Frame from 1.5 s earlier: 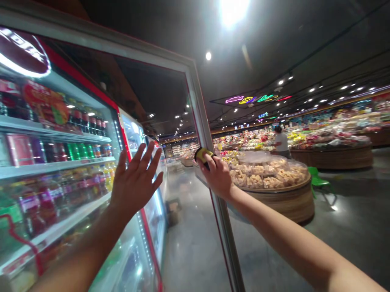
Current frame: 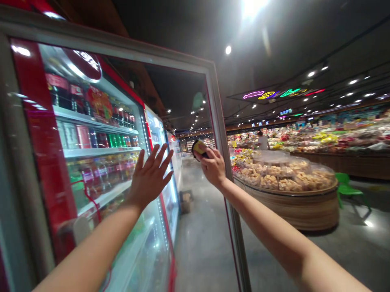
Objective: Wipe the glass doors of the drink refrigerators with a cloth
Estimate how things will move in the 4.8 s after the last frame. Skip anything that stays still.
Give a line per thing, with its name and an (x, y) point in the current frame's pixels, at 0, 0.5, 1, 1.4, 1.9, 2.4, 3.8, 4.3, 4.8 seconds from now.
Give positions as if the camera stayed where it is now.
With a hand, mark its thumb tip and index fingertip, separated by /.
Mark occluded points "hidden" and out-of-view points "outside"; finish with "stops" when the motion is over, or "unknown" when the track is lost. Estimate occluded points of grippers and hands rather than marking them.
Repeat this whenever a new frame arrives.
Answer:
yellow and black cloth: (200, 149) (195, 150) (176, 150) (144, 170) (97, 171) (54, 152) outside (36, 171) (81, 180)
glass refrigerator door with grey frame: (131, 182) (141, 201) (153, 215) (154, 220) (155, 212) (156, 210) (146, 221) (156, 223) (160, 230)
left hand: (172, 172)/(175, 152) (141, 195)/(135, 171) (122, 218)/(117, 188) (104, 238)/(98, 205) (102, 243)/(94, 210) (90, 252)/(76, 216) (36, 278)/outside (36, 268)/outside (39, 258)/outside
right hand: (203, 158)/(193, 152) (197, 160)/(186, 153) (177, 157)/(171, 148) (150, 177)/(135, 172) (103, 176)/(86, 173) (60, 164)/(43, 158) (7, 172)/outside (48, 190)/(33, 184) (90, 198)/(72, 189)

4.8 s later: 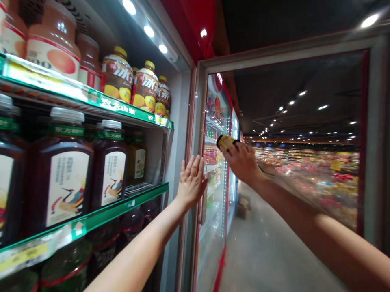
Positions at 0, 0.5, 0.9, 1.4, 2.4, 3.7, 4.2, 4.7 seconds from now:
yellow and black cloth: (225, 144) (252, 157) (285, 138) (307, 138) (342, 143) (343, 163) (335, 160) (321, 169)
glass refrigerator door with grey frame: (274, 195) (272, 190) (270, 189) (266, 188) (261, 167) (281, 176) (282, 182) (293, 185)
left hand: (206, 176)/(204, 158) (216, 177)/(216, 157) (234, 173)/(235, 153) (248, 170)/(253, 149) (345, 174)/(356, 150) (355, 186)/(360, 168) (349, 179)/(350, 159) (328, 189)/(333, 169)
right hand: (228, 156)/(220, 148) (256, 170)/(247, 163) (283, 152)/(274, 144) (299, 153)/(293, 142) outside/(352, 139) (374, 179)/(362, 164) (372, 181)/(363, 166) (358, 188)/(365, 169)

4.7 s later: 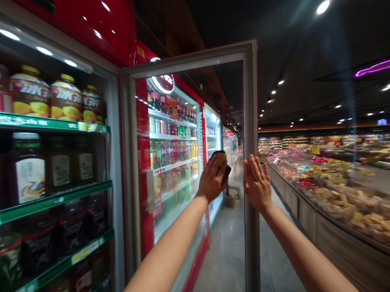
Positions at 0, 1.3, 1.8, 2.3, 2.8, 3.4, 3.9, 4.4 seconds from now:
yellow and black cloth: (220, 162) (176, 177) (153, 174) (139, 167) (129, 169) (127, 172) (129, 176) (140, 183)
glass refrigerator door with grey frame: (192, 178) (190, 185) (188, 187) (185, 185) stops
left hand: (225, 178)/(227, 162) (180, 191)/(181, 177) (162, 188)/(160, 174) (149, 177)/(145, 164) (136, 180)/(135, 169) (140, 177)/(129, 165) (139, 186)/(134, 172) (150, 193)/(147, 177)
right hand: (245, 176)/(242, 161) (201, 193)/(193, 181) (198, 195)/(192, 182) stops

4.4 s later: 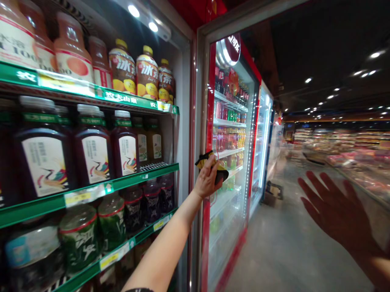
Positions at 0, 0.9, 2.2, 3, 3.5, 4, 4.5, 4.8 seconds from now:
yellow and black cloth: (211, 166) (224, 168) (285, 190) (317, 178) (370, 191) (376, 200) (329, 205) (353, 239)
glass refrigerator door with grey frame: (277, 178) (281, 180) (282, 179) (294, 184) (289, 181) (305, 181) (309, 185) (305, 185)
left hand: (220, 179)/(219, 161) (228, 176)/(224, 161) (282, 203)/(298, 190) (320, 194)/(336, 175) (373, 214)/outside (381, 224)/outside (338, 222)/(343, 201) (355, 253)/(385, 250)
right hand: (301, 201)/(299, 181) (302, 196)/(301, 180) (334, 210)/(312, 196) outside/(380, 229) outside outside outside outside

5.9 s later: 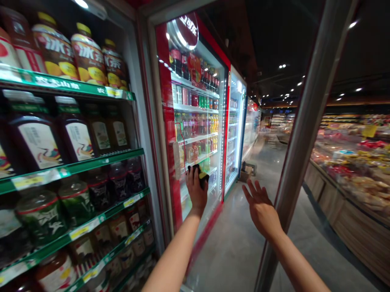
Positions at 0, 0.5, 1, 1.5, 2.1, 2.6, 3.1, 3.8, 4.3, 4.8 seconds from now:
yellow and black cloth: (198, 176) (182, 179) (179, 182) (179, 184) (164, 171) (165, 172) (166, 172) (172, 173) (189, 177) (209, 187)
glass refrigerator door with grey frame: (225, 158) (225, 155) (223, 155) (219, 153) (218, 153) (216, 154) (217, 154) (217, 152) (217, 153) (221, 152)
left hand: (205, 181)/(199, 169) (188, 182)/(180, 172) (183, 185)/(177, 174) (180, 188)/(180, 176) (170, 177)/(168, 167) (170, 178)/(168, 168) (169, 178)/(170, 170) (175, 182)/(176, 172) (188, 187)/(192, 176) (210, 196)/(216, 188)
right hand: (254, 201)/(240, 185) (239, 205)/(231, 190) (237, 204)/(229, 190) (216, 197)/(207, 184) (201, 191)/(196, 180) (202, 192)/(196, 181) (203, 191)/(197, 180) (205, 189)/(198, 178) (210, 187)/(201, 177) (243, 201)/(234, 187)

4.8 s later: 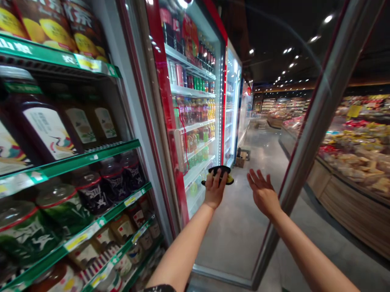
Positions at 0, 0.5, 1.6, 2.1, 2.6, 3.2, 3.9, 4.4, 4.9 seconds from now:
yellow and black cloth: (218, 176) (235, 173) (327, 114) (304, 154) (288, 194) (281, 205) (257, 199) (254, 213) (253, 214)
glass refrigerator door with grey frame: (229, 138) (227, 136) (240, 126) (251, 127) (238, 129) (234, 130) (221, 129) (223, 146) (230, 158)
left hand: (219, 185)/(226, 176) (235, 182)/(245, 175) (330, 128)/(347, 111) (304, 165)/(324, 161) (289, 200)/(304, 199) (280, 208)/(292, 209) (261, 205)/(268, 201) (256, 217)/(263, 213) (249, 215)/(255, 213)
right hand: (256, 188)/(247, 174) (276, 188)/(263, 173) (357, 179)/(346, 162) (361, 178)/(352, 158) (339, 203)/(324, 186) (333, 210)/(324, 193) (294, 240)/(287, 224) (275, 232)/(271, 221) (268, 223)/(267, 216)

